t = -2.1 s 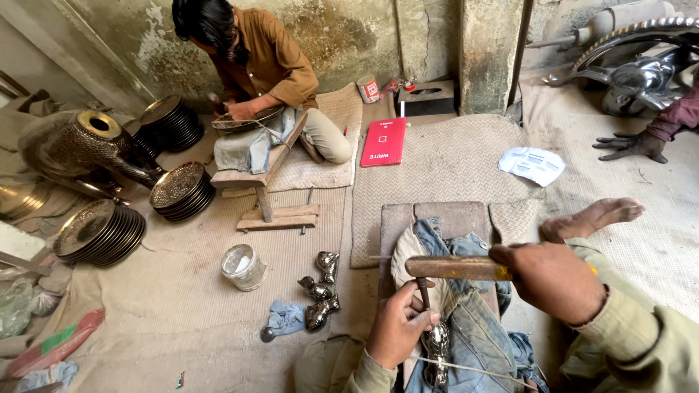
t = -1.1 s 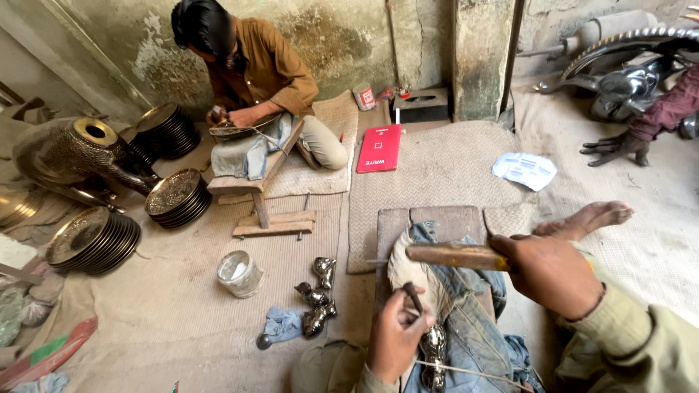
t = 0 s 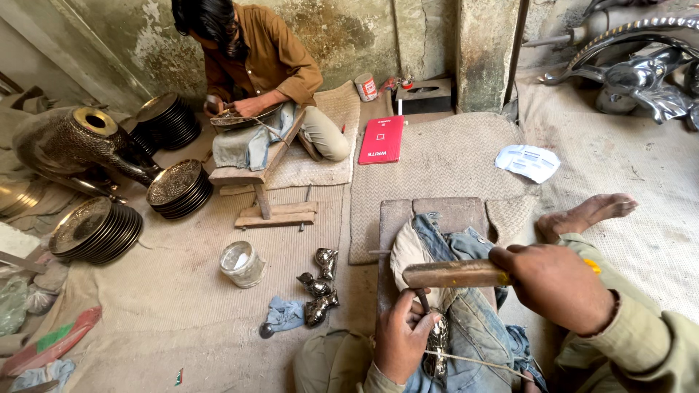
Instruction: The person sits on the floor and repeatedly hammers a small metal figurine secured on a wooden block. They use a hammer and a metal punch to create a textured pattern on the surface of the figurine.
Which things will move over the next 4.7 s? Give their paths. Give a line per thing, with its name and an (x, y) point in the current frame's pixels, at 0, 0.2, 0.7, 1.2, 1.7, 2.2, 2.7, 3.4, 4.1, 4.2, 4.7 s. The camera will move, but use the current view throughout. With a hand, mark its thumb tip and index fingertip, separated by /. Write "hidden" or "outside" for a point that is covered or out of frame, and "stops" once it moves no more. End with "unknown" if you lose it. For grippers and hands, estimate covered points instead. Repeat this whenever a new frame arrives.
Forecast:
wooden stick hammer with yellow grip: (494, 273) (496, 273) (493, 262) (496, 272) (503, 277) (484, 256) (507, 300) (505, 286) (508, 290) (506, 286) (508, 294)
dark metal punch: (423, 302) (424, 302) (425, 301) (425, 301) (427, 300) (420, 295) (420, 317) stops
left hand: (439, 316)/(427, 294) (439, 315)/(429, 295) (439, 315)/(430, 293) (439, 314)/(431, 290) (439, 316)/(433, 289) (437, 311)/(429, 287) (434, 323)/(422, 309) (439, 324)/(427, 306) (440, 326)/(429, 309) (439, 326)/(430, 306) (441, 326)/(429, 314)
right hand: (514, 273)/(490, 258) (519, 274)/(496, 259) (510, 276)/(493, 243) (519, 274)/(495, 257) (527, 278)/(505, 266) (496, 257)/(480, 241) (525, 300)/(501, 283) (516, 300)/(497, 261) (538, 298)/(508, 274) (519, 301)/(502, 270) (539, 307)/(505, 273)

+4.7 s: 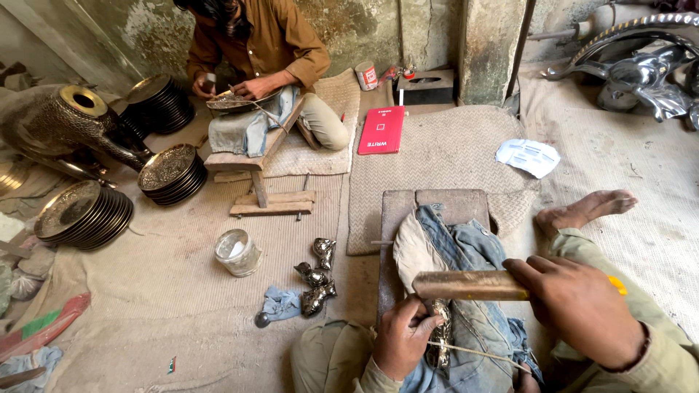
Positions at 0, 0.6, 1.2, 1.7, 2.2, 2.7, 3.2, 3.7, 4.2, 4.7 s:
wooden stick hammer with yellow grip: (511, 286) (519, 289) (503, 268) (518, 303) (514, 315) (519, 319) (518, 322) (522, 316) (519, 324) (528, 309)
dark metal punch: (421, 309) (423, 302) (422, 295) (424, 319) (419, 331) (419, 331) (418, 331) (420, 327) (416, 336) (422, 323)
left hand: (443, 316)/(431, 304) (438, 311)/(430, 288) (439, 307)/(427, 296) (439, 323)/(428, 312) (437, 323)/(430, 311) (439, 324)/(432, 310) (436, 320)/(429, 303) (441, 323)/(432, 314) (440, 331)/(432, 313) (436, 328)/(430, 312)
right hand: (541, 300)/(509, 266) (545, 294)/(518, 277) (530, 273)/(504, 258) (539, 316)/(515, 289) (533, 330)/(513, 283) (538, 334)/(517, 295) (532, 340)/(511, 292) (546, 333)/(524, 290) (543, 348)/(516, 295) (549, 326)/(536, 299)

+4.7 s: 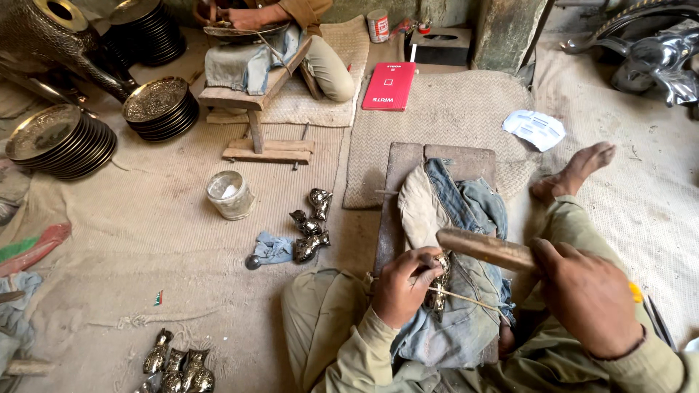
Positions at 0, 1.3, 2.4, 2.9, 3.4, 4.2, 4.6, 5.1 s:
wooden stick hammer with yellow grip: (529, 259) (525, 266) (541, 270) (527, 283) (527, 284) (525, 275) (527, 278) (523, 265)
dark metal punch: (426, 263) (415, 270) (423, 281) (422, 284) (420, 286) (424, 278) (419, 282) (421, 276)
left hand: (439, 269)/(435, 253) (435, 271)/(424, 263) (443, 279)/(435, 269) (443, 280)/(439, 267) (436, 277)/(434, 260) (443, 278)/(439, 264) (443, 280)/(444, 263) (441, 275)/(437, 261)
right hand: (548, 274)/(538, 250) (535, 280)/(520, 246) (544, 285)/(533, 248) (546, 293)/(530, 254) (532, 298)/(525, 268) (539, 291)/(534, 257) (545, 291)/(535, 256) (547, 276)/(531, 243)

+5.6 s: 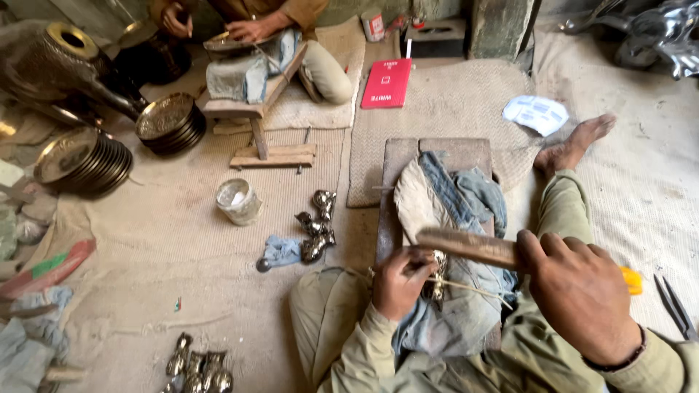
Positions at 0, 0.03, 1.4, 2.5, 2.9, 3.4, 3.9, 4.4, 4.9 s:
wooden stick hammer with yellow grip: (518, 257) (520, 258) (529, 248) (524, 249) (523, 251) (523, 254) (521, 256) (521, 274) (488, 277)
dark metal punch: (416, 265) (415, 265) (432, 256) (432, 255) (432, 257) (431, 260) (428, 259) (418, 245) (444, 242)
left hand: (434, 265)/(427, 256) (433, 265)/(427, 257) (442, 270)/(441, 248) (441, 269)/(442, 250) (441, 267)/(444, 249) (438, 271)/(440, 254) (438, 272)/(441, 253) (422, 257)/(426, 242) (445, 257)/(444, 238)
right hand: (539, 267)/(527, 239) (537, 266)/(528, 241) (531, 264)/(530, 236) (541, 262)/(535, 233) (539, 265)/(536, 244) (538, 269)/(535, 246) (542, 268)/(531, 242) (497, 288)/(502, 274) (460, 305)/(457, 275)

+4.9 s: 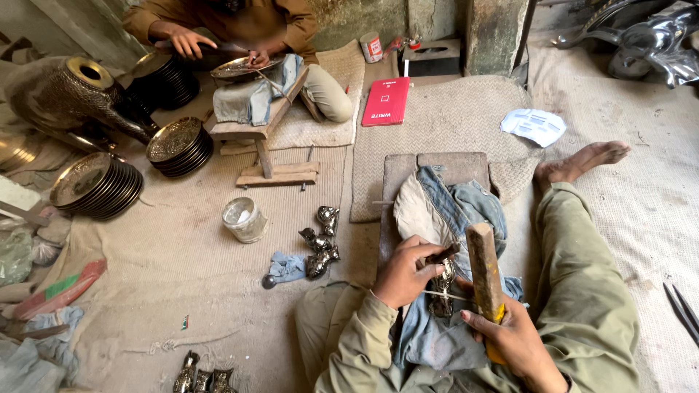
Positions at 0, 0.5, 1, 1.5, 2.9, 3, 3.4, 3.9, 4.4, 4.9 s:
wooden stick hammer with yellow grip: (488, 289) (518, 311) (537, 314) (553, 314) (530, 311) (540, 315) (543, 312) (552, 322) (541, 312) (551, 313)
dark metal punch: (441, 255) (437, 278) (457, 279) (459, 281) (455, 284) (457, 283) (451, 282) (456, 281) (450, 277) (457, 276)
small shiny metal figurine: (441, 284) (444, 298) stops
left hand: (443, 270)/(442, 251) (448, 285)/(445, 273) (460, 292)/(465, 269) (458, 295)/(465, 272) (455, 295)/(466, 276) (455, 294)/(466, 275) stops
right hand: (461, 319)/(458, 288) (508, 342)/(517, 304) (549, 340)/(554, 294) (556, 333)/(571, 292) (560, 334)/(544, 300) (554, 334)/(556, 299) (555, 336)/(557, 290) (560, 339)/(568, 303) (539, 339)/(549, 295) (551, 327)/(567, 285)

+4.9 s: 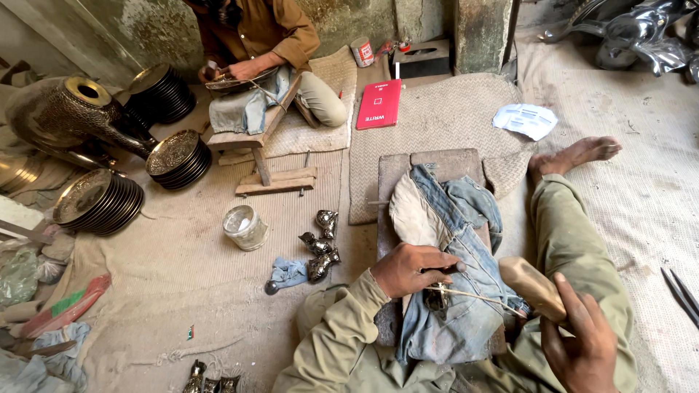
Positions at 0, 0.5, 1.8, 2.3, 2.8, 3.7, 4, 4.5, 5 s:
wooden stick hammer with yellow grip: (545, 299) (531, 294) (537, 298) (527, 296) (539, 283) (531, 285) (530, 277) (537, 270) (539, 263)
dark metal punch: (452, 267) (452, 265) (449, 271) (446, 269) (438, 255) (421, 247) (431, 248) (442, 254) (442, 252)
left hand: (449, 284)/(459, 262) (447, 283)/(458, 259) (441, 280)/(456, 266) (443, 283)/(455, 267) (446, 272)/(446, 245) (433, 255)/(434, 239) (439, 265)/(443, 247) (443, 273)/(450, 247) (441, 271)/(451, 244)
right hand: (546, 313)/(559, 271) (545, 310)/(540, 276) (545, 311)/(546, 271) (547, 316)/(536, 276) (539, 302)/(549, 258) (540, 313)/(538, 266) (528, 304)/(531, 262) (548, 290)/(544, 247) (544, 286)/(542, 238)

